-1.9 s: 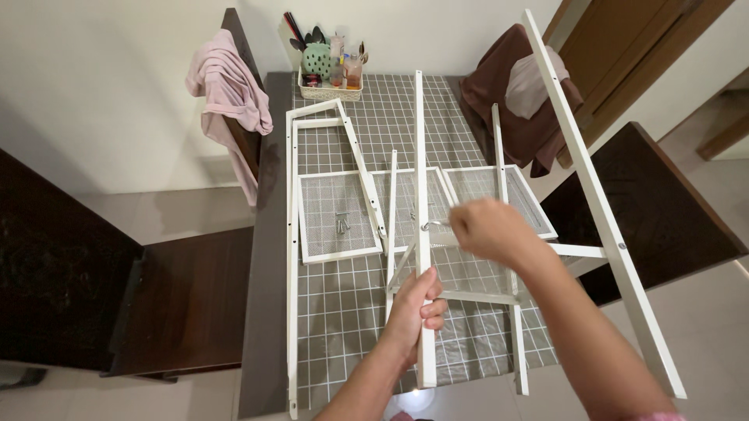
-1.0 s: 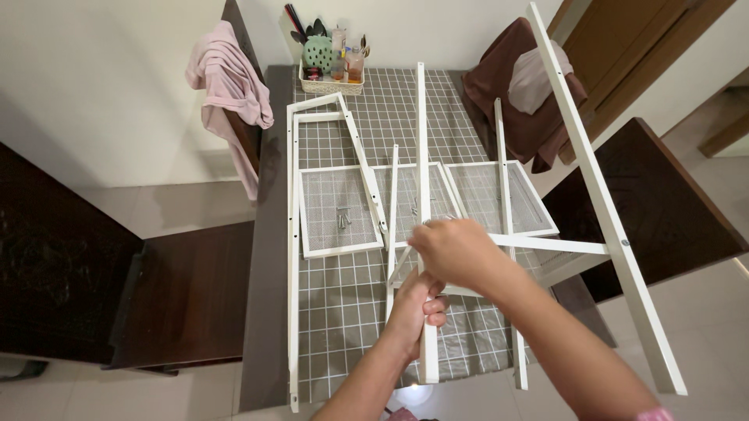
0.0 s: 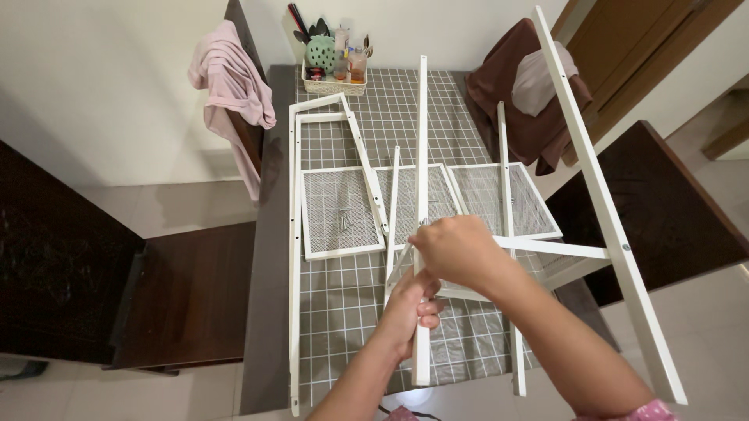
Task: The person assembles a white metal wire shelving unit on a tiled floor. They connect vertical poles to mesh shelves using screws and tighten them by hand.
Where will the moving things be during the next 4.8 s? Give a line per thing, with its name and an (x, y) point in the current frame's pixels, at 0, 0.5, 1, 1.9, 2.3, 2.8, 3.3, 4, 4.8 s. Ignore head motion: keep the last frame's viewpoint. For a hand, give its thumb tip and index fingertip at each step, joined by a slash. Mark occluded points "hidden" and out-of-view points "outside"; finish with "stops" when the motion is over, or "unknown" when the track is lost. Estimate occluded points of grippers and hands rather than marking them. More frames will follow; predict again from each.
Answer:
white shelving frame with poles and mesh shelf: (515, 260) (508, 257) (514, 259) (512, 256) (487, 264) stops
left hand: (430, 269)/(430, 276) (431, 271)/(432, 273) (429, 270)/(429, 274) (426, 269)/(428, 272) (425, 274)/(431, 273) (420, 273)/(425, 267) (359, 278)/(358, 272) (311, 324)/(292, 307) (300, 324)/(289, 304)
right hand: (413, 246)/(430, 251) (384, 215)/(406, 226) (389, 194)/(404, 204) (388, 186)/(407, 209) (482, 199)/(475, 199) (494, 242)/(493, 236) (485, 276)/(485, 272) (444, 365)/(445, 349) (434, 367)/(433, 363)

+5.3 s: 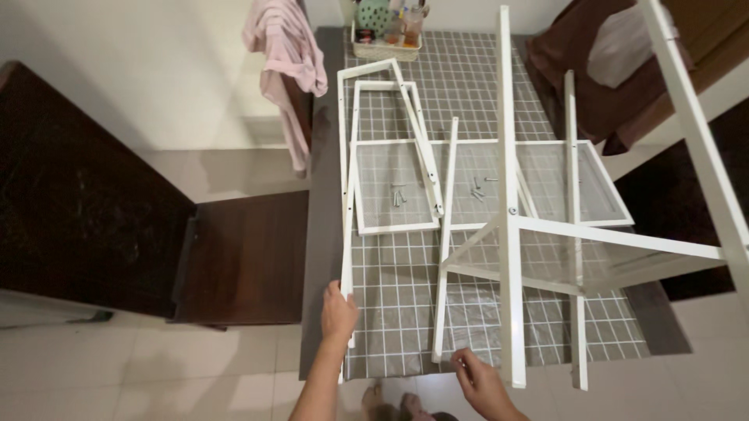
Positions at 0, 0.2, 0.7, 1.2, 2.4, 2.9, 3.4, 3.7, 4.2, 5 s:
white U-shaped side frame: (346, 187) (348, 190) (342, 180) (339, 168) (329, 177) (325, 163) (323, 158) (322, 149) (330, 119) (293, 42)
left hand: (350, 293)/(338, 281) (353, 287)/(339, 287) (335, 270)/(332, 268) (340, 254)/(335, 254) (329, 243)/(322, 234) (327, 227)/(319, 220) (323, 226)/(317, 218) (322, 222)/(316, 212) (327, 206)/(321, 192) (321, 170)/(308, 152)
right hand: (456, 365)/(457, 360) (437, 363)/(437, 357) (360, 331)/(360, 319) (331, 319)/(347, 308) (336, 313)/(343, 296) (339, 318)/(348, 304) (333, 314)/(347, 302) (328, 301)/(346, 297) (334, 259)/(336, 258) (361, 335)/(362, 301)

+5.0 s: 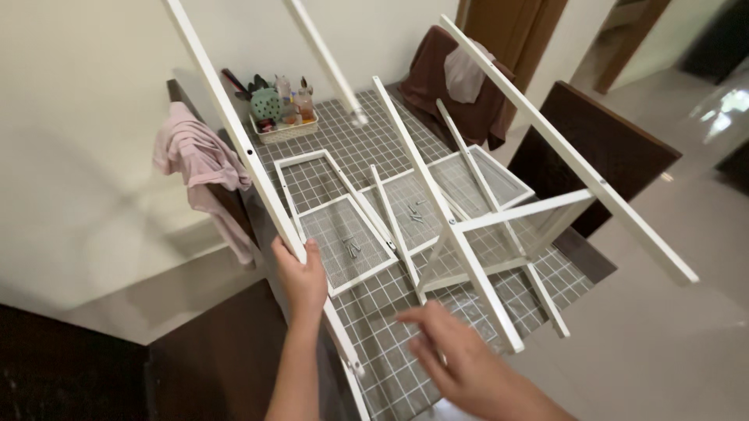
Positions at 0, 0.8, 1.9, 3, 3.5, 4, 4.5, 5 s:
white shelving frame with poles and mesh shelf: (491, 237) (491, 237) (491, 237) (491, 237) (502, 243) (514, 251) (531, 269) (534, 327)
white U-shaped side frame: (249, 154) (298, 257) (317, 262) (310, 251) stops
left hand: (313, 243)/(294, 235) (327, 325)/(319, 319) (340, 316)/(330, 319) (403, 248)/(389, 245) (465, 215)/(453, 214) (472, 225)/(462, 223) (488, 251)/(474, 244) (477, 359)/(457, 336)
right hand: (409, 353)/(397, 328) (392, 310)/(407, 283) (381, 323)/(389, 293) (511, 305)/(485, 289) (576, 195)/(584, 189) (586, 202)/(583, 196) (617, 220)/(612, 211) (650, 269)/(644, 253)

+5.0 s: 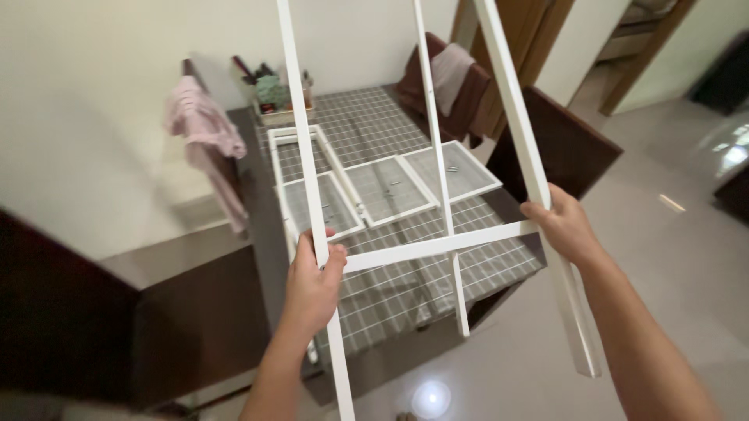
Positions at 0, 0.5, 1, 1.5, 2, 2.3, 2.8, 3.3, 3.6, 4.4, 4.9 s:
white shelving frame with poles and mesh shelf: (421, 253) (268, 283) (55, 302) (64, 277) (115, 266) (136, 270) (152, 275) (158, 280) (160, 283) (163, 285) (102, 256)
left hand: (338, 247)/(330, 233) (120, 370)/(108, 345) outside outside (38, 333)/(31, 330) (63, 329)/(58, 328) (75, 337)/(70, 335) (80, 338)/(76, 337) (83, 340)/(82, 338) (159, 267)/(133, 244) (171, 223)/(165, 221)
right hand: (525, 206)/(526, 196) (375, 221)/(380, 217) (172, 238)/(182, 232) (157, 251)/(165, 247) (172, 250)/(177, 247) (186, 258)/(190, 257) (201, 273)/(205, 273) (210, 292)/(215, 291) (215, 296)/(222, 294) (212, 292)/(218, 290) (221, 231)/(228, 225)

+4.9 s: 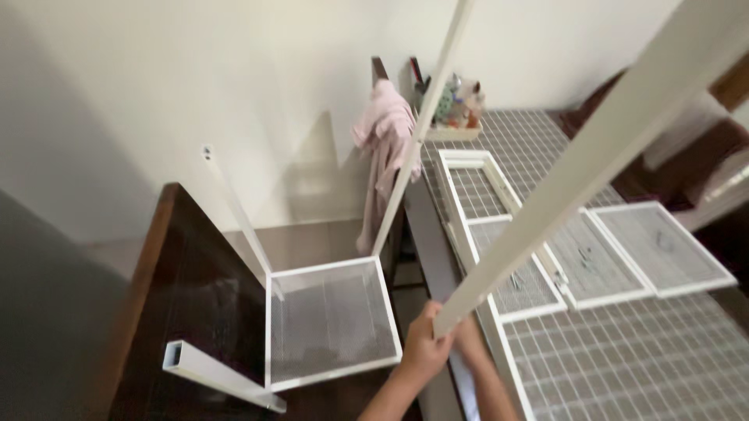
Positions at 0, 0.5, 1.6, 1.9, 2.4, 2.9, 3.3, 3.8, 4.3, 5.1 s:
white shelving frame with poles and mesh shelf: (331, 322) (329, 324) (334, 327) (334, 329) (337, 330) (340, 334) (335, 333) (341, 331) (339, 328) (333, 328)
left hand: (455, 321)/(446, 315) (466, 334)/(457, 329) (477, 338)/(458, 325) (480, 339)/(458, 319) (479, 328)/(468, 329) (475, 326)/(465, 331) (482, 330)/(465, 325) (262, 367)/(223, 380) (253, 376)/(246, 373) (254, 371)/(204, 377)
right hand: (447, 306)/(449, 295) (433, 122)/(448, 104) (392, 129)/(408, 107) (388, 139)/(409, 108) (397, 130)/(406, 107) (397, 128)/(404, 113) (395, 133)/(404, 115) (395, 155)/(405, 147) (389, 155)/(403, 138) (377, 162)/(389, 145)

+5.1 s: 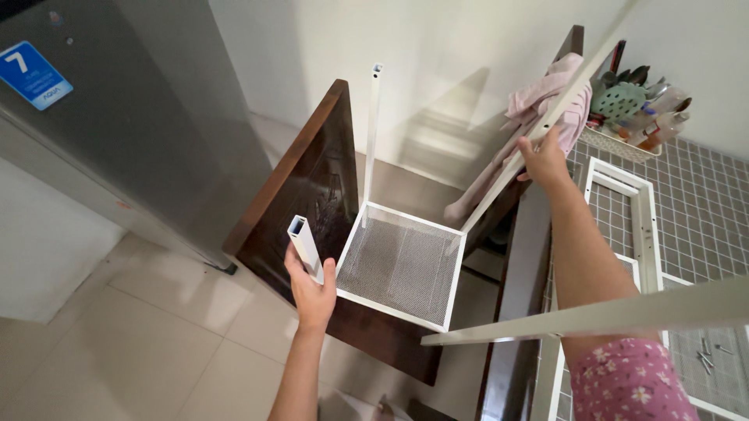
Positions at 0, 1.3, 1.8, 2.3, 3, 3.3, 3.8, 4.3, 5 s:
white shelving frame with poles and mesh shelf: (401, 264) (395, 268) (395, 270) (393, 267) (397, 269) (416, 276) (449, 298) (473, 354) (538, 404)
white U-shaped side frame: (583, 199) (583, 199) (583, 199) (583, 199) (583, 199) (583, 199) (583, 199) (615, 361) (649, 383)
left hand: (329, 259)/(294, 241) (307, 260)/(294, 271) (302, 265)/(289, 286) (340, 275)/(328, 288) (583, 350)/(569, 324) (564, 337)/(553, 314) (569, 356)/(551, 330) (581, 397)/(566, 339) outside
right hand: (521, 140)/(543, 129) (516, 131)/(528, 124) (510, 134)/(520, 129) (506, 136)/(520, 133) (511, 154)/(533, 136) (526, 167)/(549, 149) (585, 245)/(603, 228) outside/(570, 418) outside

